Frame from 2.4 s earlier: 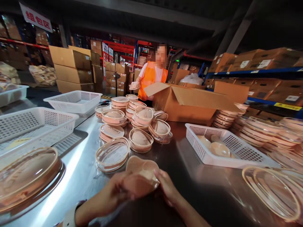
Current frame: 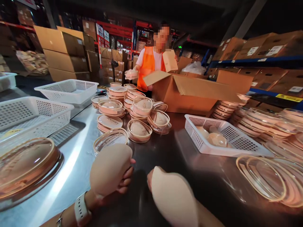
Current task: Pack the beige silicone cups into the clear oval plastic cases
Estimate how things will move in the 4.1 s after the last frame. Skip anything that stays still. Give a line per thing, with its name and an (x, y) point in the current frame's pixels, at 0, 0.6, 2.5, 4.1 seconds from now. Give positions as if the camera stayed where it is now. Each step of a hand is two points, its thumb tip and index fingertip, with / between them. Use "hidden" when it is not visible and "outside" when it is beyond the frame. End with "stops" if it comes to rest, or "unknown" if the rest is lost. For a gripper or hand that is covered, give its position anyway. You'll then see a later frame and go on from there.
beige silicone cup: (110, 169) (131, 209) (139, 223) (146, 226)
beige silicone cup: (164, 168) (150, 162) (138, 156) (136, 154)
left hand: (122, 163)/(133, 162) (133, 171)/(136, 163) (135, 179)/(136, 173) (138, 165)/(139, 172)

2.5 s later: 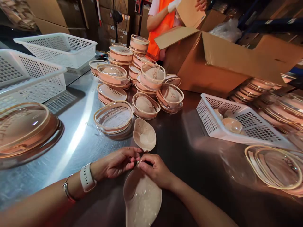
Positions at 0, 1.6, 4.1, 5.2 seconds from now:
beige silicone cup: (143, 199) (150, 203) (147, 196) (143, 194)
left hand: (140, 156)/(141, 151) (143, 142)/(144, 149) (149, 174)/(148, 183) (149, 174)/(154, 173)
right hand: (139, 163)/(137, 170) (143, 165)/(144, 171) unknown

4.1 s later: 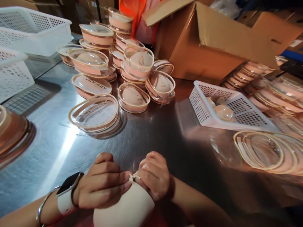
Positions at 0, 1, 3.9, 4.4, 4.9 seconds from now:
beige silicone cup: (124, 208) (123, 202) (122, 192) stops
left hand: (130, 178)/(130, 187) (131, 177)/(137, 175) (126, 147)/(127, 154) (124, 146)/(122, 153) (125, 146)/(128, 152)

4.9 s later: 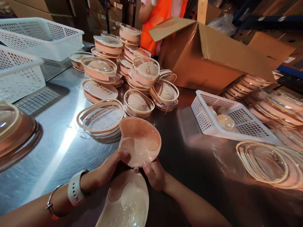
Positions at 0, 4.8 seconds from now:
left hand: (130, 152)/(133, 157) outside

